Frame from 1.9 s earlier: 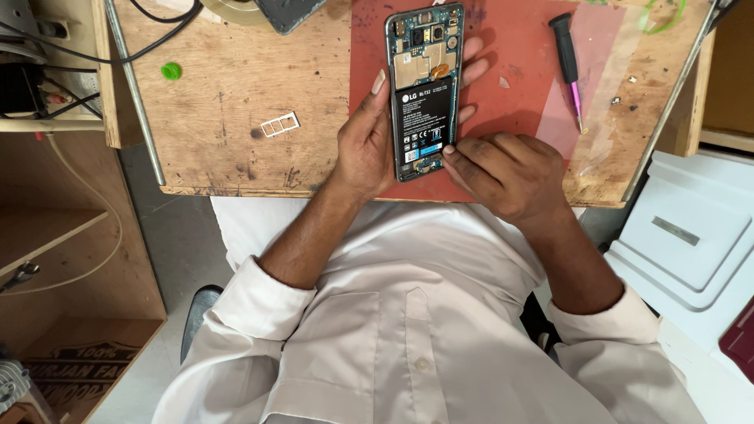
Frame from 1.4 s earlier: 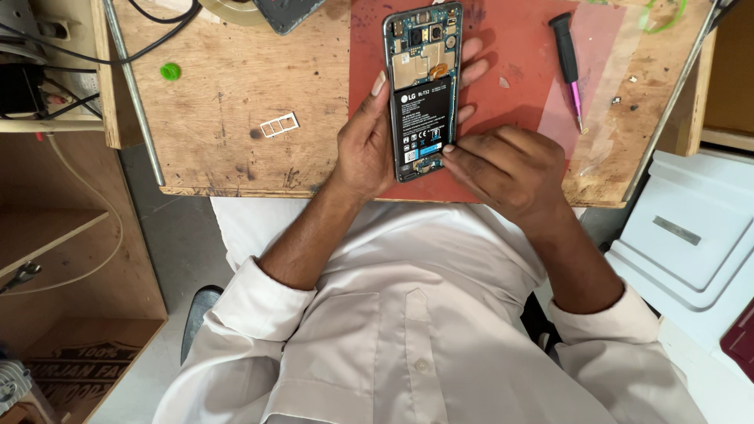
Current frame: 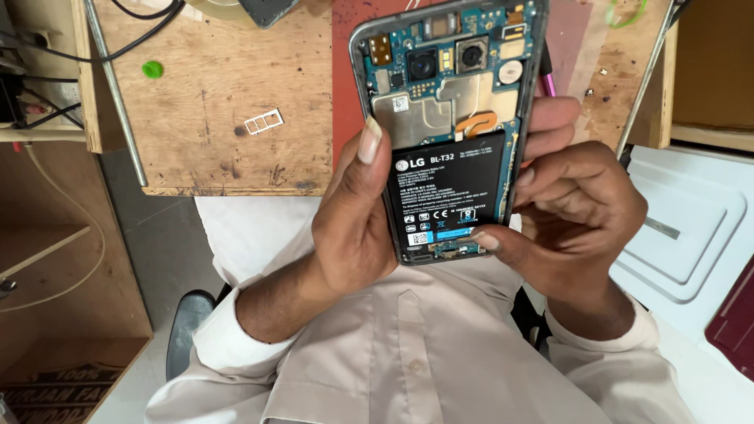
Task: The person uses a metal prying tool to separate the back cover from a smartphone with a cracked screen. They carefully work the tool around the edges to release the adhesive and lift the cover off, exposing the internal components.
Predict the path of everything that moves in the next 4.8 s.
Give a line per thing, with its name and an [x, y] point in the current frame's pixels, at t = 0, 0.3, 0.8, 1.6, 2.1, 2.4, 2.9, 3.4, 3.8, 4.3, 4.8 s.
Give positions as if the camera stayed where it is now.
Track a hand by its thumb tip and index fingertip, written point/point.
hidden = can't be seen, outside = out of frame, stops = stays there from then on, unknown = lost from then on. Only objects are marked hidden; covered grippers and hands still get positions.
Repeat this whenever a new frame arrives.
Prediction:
smartphone with cracked screen: [449, 135] [445, 128] [388, 93] [391, 123] [401, 124] [397, 124] [373, 122] [358, 134] [395, 154] [389, 92] [396, 91]
thin metal prying blade: hidden hidden [415, 5] [414, 31] [501, 66] [521, 98] [492, 185] [456, 202] [457, 194] [458, 186] [446, 158]
left hand: [374, 115]/[494, 74] [376, 126]/[465, 105] [374, 125]/[348, 47] [320, 111]/[416, 73] [334, 95]/[421, 69] [325, 90]/[414, 67] [281, 118]/[374, 71] [258, 172]/[357, 80] [320, 168]/[391, 128] [312, 94]/[416, 61] [331, 99]/[423, 75]
right hand: [489, 223]/[531, 176] [491, 206]/[541, 151] [423, 164]/[428, 126] [439, 36]/[435, 25] [510, 69]/[488, 62] [512, 101]/[514, 90] [508, 178]/[514, 177] [461, 198]/[471, 198] [454, 196]/[459, 194] [451, 172]/[448, 172] [451, 156]/[448, 150]

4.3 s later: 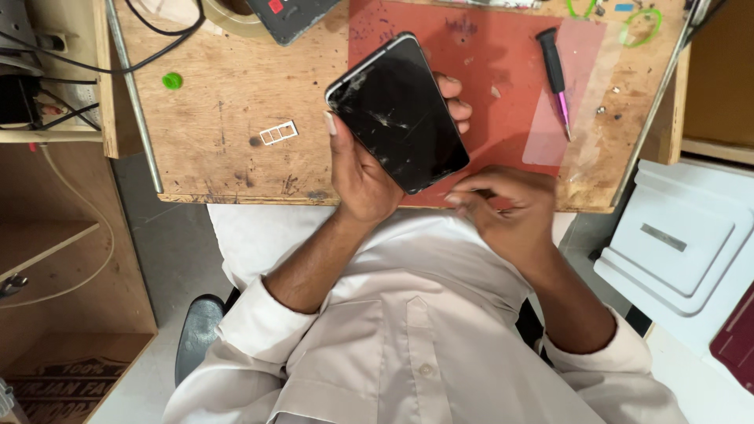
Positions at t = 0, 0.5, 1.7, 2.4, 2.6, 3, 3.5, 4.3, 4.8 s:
smartphone with cracked screen: [398, 114] [404, 112] [417, 124] [428, 131] [424, 134] [422, 122] [412, 117] [364, 138] [369, 138]
thin metal prying blade: [463, 204] [451, 176] [457, 172] [443, 177] [451, 175] [467, 170] [495, 149] [483, 147] [476, 147]
left hand: [324, 116]/[424, 84] [340, 120]/[430, 96] [371, 131]/[426, 111] [381, 156]/[438, 122] [376, 159]/[439, 109] [379, 138]/[419, 109] [383, 149]/[416, 84] [361, 186]/[315, 127] [362, 182]/[321, 130]
right hand: [455, 189]/[453, 189] [455, 172]/[453, 167] [460, 169]/[453, 166] [460, 173]/[447, 169] [449, 181]/[437, 186] [476, 157]/[477, 159] [497, 140]/[505, 141] [452, 170]/[450, 169] [489, 138]/[483, 122]

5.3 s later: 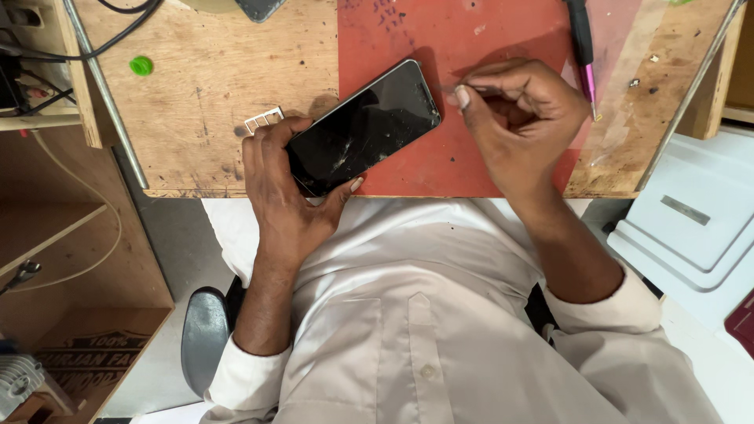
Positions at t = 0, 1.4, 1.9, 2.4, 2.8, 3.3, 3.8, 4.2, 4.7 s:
smartphone with cracked screen: [360, 128] [494, 395] [484, 375] [474, 355] [466, 339] [377, 255] [379, 233] stops
thin metal prying blade: [469, 92] [550, 373] hidden hidden hidden [435, 143] [449, 121] [445, 118] [443, 112]
left hand: [364, 177]/[304, 122] [467, 411]/[470, 357] [466, 423]/[466, 383] [464, 407]/[462, 367] [464, 329]/[461, 289] [412, 228]/[388, 147] [411, 209]/[397, 117] stops
right hand: [464, 83]/[473, 84] [553, 369]/[550, 382] unknown

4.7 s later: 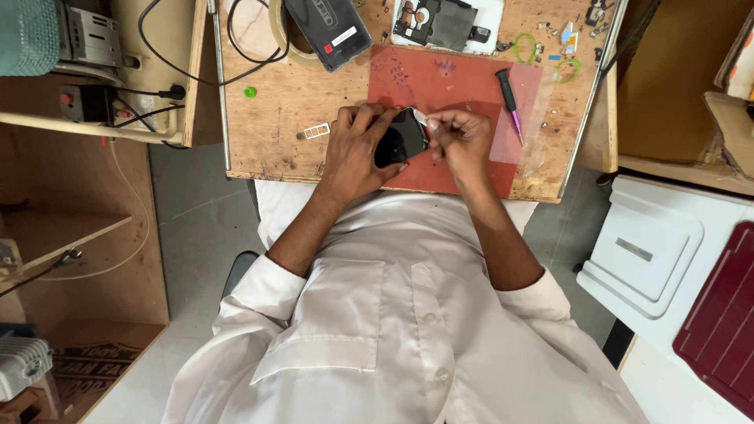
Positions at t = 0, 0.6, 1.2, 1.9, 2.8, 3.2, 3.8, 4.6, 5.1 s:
thin metal prying blade: [423, 119] [423, 123] [411, 129] [438, 121] [434, 127] [442, 133] [437, 124] [428, 123] [426, 122]
left hand: [403, 170]/[396, 110] [401, 169]/[396, 110] [403, 169]/[395, 109] [401, 125]/[402, 125] [416, 119]/[415, 111] [415, 126]/[401, 92] [402, 166]/[388, 115] stops
right hand: [432, 121]/[430, 121] [429, 122]/[427, 127] [418, 133]/[420, 130] [443, 123]/[442, 123] [444, 131]/[443, 130] [450, 133]/[451, 134] [443, 126]/[447, 128] [435, 124]/[435, 134] [430, 122]/[432, 132]

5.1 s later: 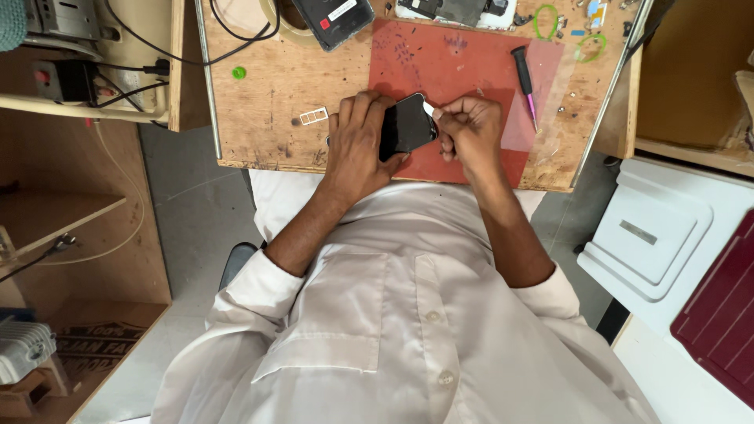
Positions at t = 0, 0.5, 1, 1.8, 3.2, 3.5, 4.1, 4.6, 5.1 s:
thin metal prying blade: [430, 110] [427, 106] [428, 103] [432, 105] [447, 105] [435, 117] [438, 116] [435, 116] [426, 109]
right hand: [435, 110]/[436, 121] [433, 108]/[434, 116] [436, 105]/[437, 110] [436, 102]/[436, 100] [451, 108]/[448, 105] [441, 117]/[438, 123] [442, 116]/[441, 124] [440, 116]/[439, 124] [435, 100]/[437, 105]

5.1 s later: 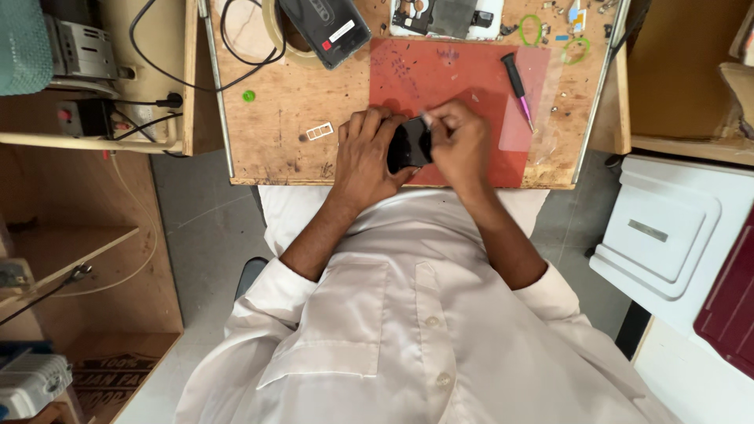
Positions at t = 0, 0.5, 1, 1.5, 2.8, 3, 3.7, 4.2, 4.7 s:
smartphone with cracked screen: [396, 146] [402, 138] [397, 131] stops
thin metal prying blade: [426, 119] [488, 128] [468, 126] [444, 129] [447, 134] [442, 136] [442, 138] [449, 139] [442, 135]
left hand: [412, 173]/[405, 118] [418, 158]/[398, 110] [414, 157]/[406, 97] [412, 160]/[410, 96] [413, 159]/[419, 97] [414, 158]/[420, 97] [412, 158]/[422, 101] [413, 159]/[419, 97] [413, 159]/[418, 96]
right hand: [434, 110]/[436, 115] [483, 132]/[488, 133] [471, 122]/[465, 118] [449, 122]/[450, 118] [455, 129]/[455, 129] [455, 133]/[451, 130] [448, 128]/[449, 132] [458, 131]/[458, 135] [455, 128]/[452, 131]

